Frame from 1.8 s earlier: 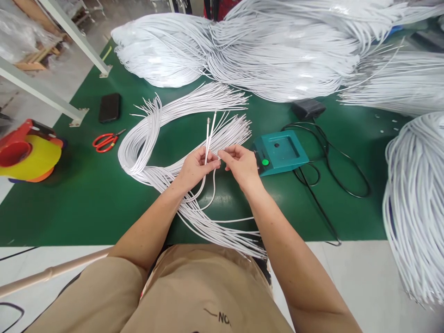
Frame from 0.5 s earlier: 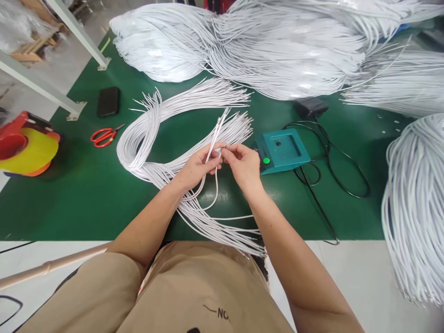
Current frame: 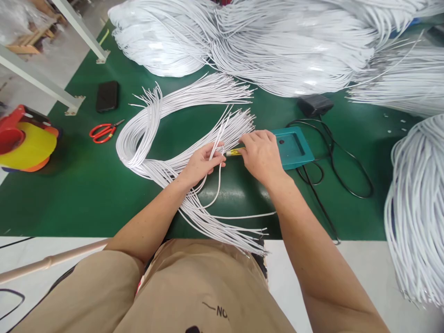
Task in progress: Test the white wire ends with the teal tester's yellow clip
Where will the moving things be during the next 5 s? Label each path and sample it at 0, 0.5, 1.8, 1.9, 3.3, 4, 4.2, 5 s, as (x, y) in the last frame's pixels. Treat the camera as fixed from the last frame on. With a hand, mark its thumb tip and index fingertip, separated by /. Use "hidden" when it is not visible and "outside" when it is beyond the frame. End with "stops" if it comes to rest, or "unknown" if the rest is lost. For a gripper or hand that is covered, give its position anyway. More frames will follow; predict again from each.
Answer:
single white wire: (219, 188) (218, 187) (210, 212) hidden hidden hidden hidden hidden
single white wire: (205, 180) (203, 183) (205, 182) (205, 182) (218, 189) (217, 188) (218, 188) (221, 187)
left hand: (226, 158)/(225, 144) (225, 160)/(225, 146) (221, 151)/(223, 152) (224, 159)/(226, 154) (227, 157)/(209, 156) (226, 158)/(228, 144) (225, 157)/(227, 145) (226, 160)/(224, 146)
right hand: (240, 147)/(238, 144) (247, 148)/(241, 153) (212, 205)/(211, 208) (217, 172)/(219, 184) (226, 136)/(223, 145) (222, 149)/(225, 149) (225, 151)/(228, 154) (243, 149)/(239, 152)

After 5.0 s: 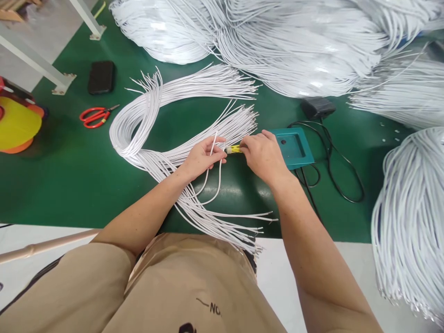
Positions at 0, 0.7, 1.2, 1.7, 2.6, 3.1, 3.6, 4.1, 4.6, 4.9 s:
single white wire: (206, 180) (207, 181) (205, 180) (209, 180) (214, 182) stops
left hand: (228, 155)/(226, 141) (228, 159)/(227, 146) (226, 156)/(224, 144) (229, 154)/(230, 155) (230, 157)/(228, 154) (229, 158)/(230, 156) (227, 157)/(227, 155) (230, 158)/(229, 144) stops
right hand: (245, 146)/(241, 149) (250, 142)/(247, 138) (224, 161)/(221, 160) (214, 195)/(220, 205) (230, 142)/(234, 150) (234, 139)/(233, 149) (234, 148)/(234, 151) (233, 147)/(230, 153) (248, 147)/(245, 151) (250, 148)/(245, 150)

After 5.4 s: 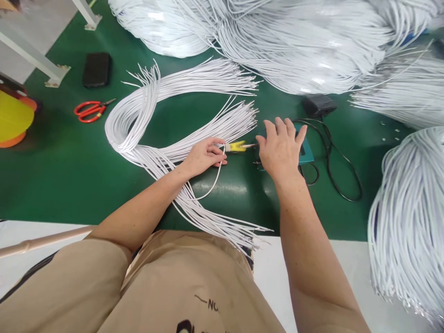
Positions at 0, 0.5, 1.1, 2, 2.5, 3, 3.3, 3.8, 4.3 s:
looped bundle of white wires: (130, 152) (130, 152) (130, 152) (129, 154) (134, 134) (132, 130) (130, 128) (134, 134) (137, 138)
single white wire: (216, 181) (212, 180) (228, 192) (228, 192) hidden hidden hidden hidden hidden
left hand: (227, 157)/(225, 144) (225, 154)/(222, 143) (195, 225)/(208, 187) (163, 188)/(187, 181) (156, 132)/(158, 131) unknown
right hand: (260, 135)/(263, 122) (295, 168)/(283, 179) (287, 178)/(275, 186) (284, 177)/(273, 185) (288, 177)/(279, 184) stops

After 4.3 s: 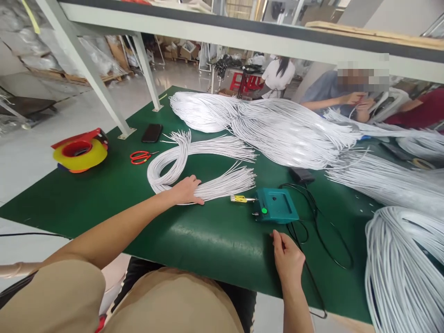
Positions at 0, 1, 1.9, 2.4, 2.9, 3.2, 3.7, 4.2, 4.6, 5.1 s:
looped bundle of white wires: (166, 180) (169, 177) (168, 187) stops
single white wire: hidden hidden hidden hidden (226, 213) (218, 222) (212, 223) stops
left hand: (204, 202)/(202, 183) (210, 178)/(208, 176) (239, 167)/(243, 168) (236, 176)/(235, 175) (236, 197)/(230, 195) (232, 201)/(225, 197) (230, 198)/(223, 193) (231, 202)/(227, 198) stops
right hand: (275, 230)/(272, 237) (273, 229)/(272, 237) (214, 210)/(213, 206) (228, 204)/(222, 204) (235, 185)/(236, 188) (232, 190)/(233, 193) (230, 190)/(230, 195) (236, 184)/(229, 193) (231, 190)/(230, 193) (236, 188)/(230, 191)

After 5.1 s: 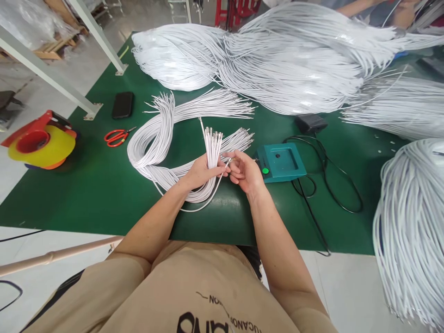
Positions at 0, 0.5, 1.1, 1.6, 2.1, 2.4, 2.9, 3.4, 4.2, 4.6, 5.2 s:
single white wire: (212, 198) (211, 197) (210, 200) (212, 200) (212, 199) (213, 199) (209, 206) (205, 224) (215, 224) stops
left hand: (228, 169)/(223, 165) (226, 166)/(220, 159) (224, 167)/(227, 155) (227, 169)/(227, 157) (226, 169)/(228, 159) (225, 170)/(227, 162) (223, 169)/(223, 156) (225, 166)/(224, 161) (218, 159)/(215, 163) (228, 170)/(219, 167) (230, 171)/(223, 170)
right hand: (231, 153)/(225, 157) (229, 152)/(230, 162) (228, 162)/(226, 167) (246, 161)/(242, 163) (247, 159)/(242, 161) (253, 154)/(255, 144) (214, 187)/(216, 187) (209, 205)/(218, 213) (224, 156)/(234, 165) (225, 159)/(229, 165) (230, 151)/(227, 161)

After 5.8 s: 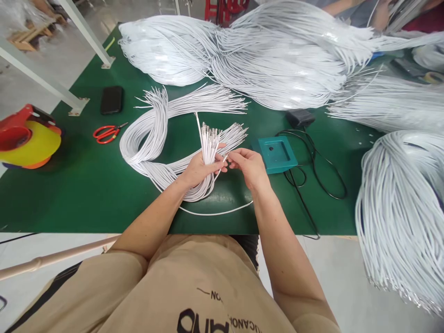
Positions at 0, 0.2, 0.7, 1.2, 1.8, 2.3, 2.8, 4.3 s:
single white wire: (221, 169) (220, 170) (223, 167) (221, 167) (219, 172) (219, 172) (219, 173) (234, 181)
left hand: (227, 163)/(225, 146) (227, 163)/(225, 146) (228, 164)/(226, 146) (226, 165)/(227, 147) (225, 163)/(224, 151) (226, 163)/(222, 150) (224, 166)/(222, 153) (226, 171)/(222, 169)
right hand: (228, 154)/(229, 158) (234, 154)/(231, 157) (231, 147)/(228, 157) (227, 153)/(225, 156) (236, 154)/(232, 150) (243, 156)/(237, 155) (242, 152)/(242, 148) (220, 192)/(220, 193)

